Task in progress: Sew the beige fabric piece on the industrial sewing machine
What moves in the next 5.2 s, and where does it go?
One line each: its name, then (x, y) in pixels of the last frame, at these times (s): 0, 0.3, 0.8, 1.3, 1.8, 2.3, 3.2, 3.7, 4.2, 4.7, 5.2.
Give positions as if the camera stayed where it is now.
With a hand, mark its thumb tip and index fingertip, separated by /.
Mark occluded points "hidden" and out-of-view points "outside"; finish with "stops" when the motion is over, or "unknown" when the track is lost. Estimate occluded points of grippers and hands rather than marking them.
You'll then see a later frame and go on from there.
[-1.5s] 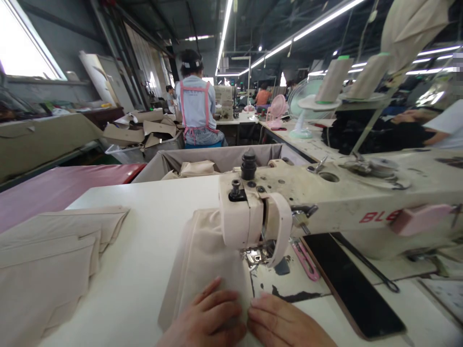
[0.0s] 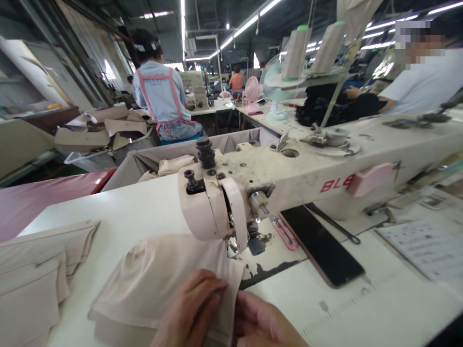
beige fabric piece: (168, 287) (166, 286) (164, 279) (168, 274) (167, 274) (166, 275) (166, 282) (164, 283) (163, 284) (166, 282) (164, 273)
left hand: (215, 287)/(224, 288) (222, 309)/(237, 278) (215, 278)/(227, 257) (226, 261)/(234, 265) (232, 262)/(237, 267) (229, 261)/(231, 265) (220, 248)/(224, 257) (216, 235)/(217, 248) (225, 279)/(228, 293) (228, 286)/(238, 282) (227, 261)/(235, 261)

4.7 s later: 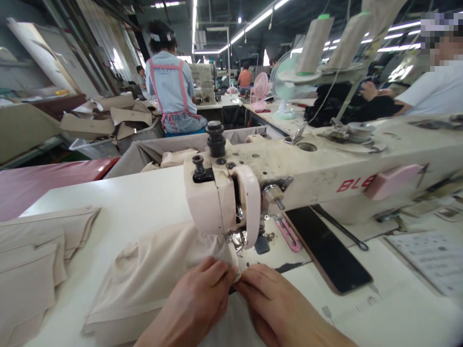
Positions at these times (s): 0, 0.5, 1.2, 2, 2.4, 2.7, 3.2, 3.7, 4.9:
beige fabric piece: (163, 275) (161, 266) (161, 266) (160, 266) (160, 266) (158, 269) (160, 265) stops
left hand: (227, 284)/(237, 281) (227, 259)/(235, 259) (224, 251)/(232, 260) (225, 254)/(232, 264) (224, 252)/(229, 262) (225, 252)/(227, 263) (224, 252)/(228, 259) (221, 251)/(226, 258) (220, 236)/(222, 229)
right hand: (256, 305)/(230, 287) (256, 289)/(229, 272) (260, 288)/(232, 264) (260, 288)/(231, 264) (267, 284)/(241, 269) (269, 288)/(235, 261) (264, 284)/(236, 260) (261, 270)/(231, 250) (260, 272)/(239, 260)

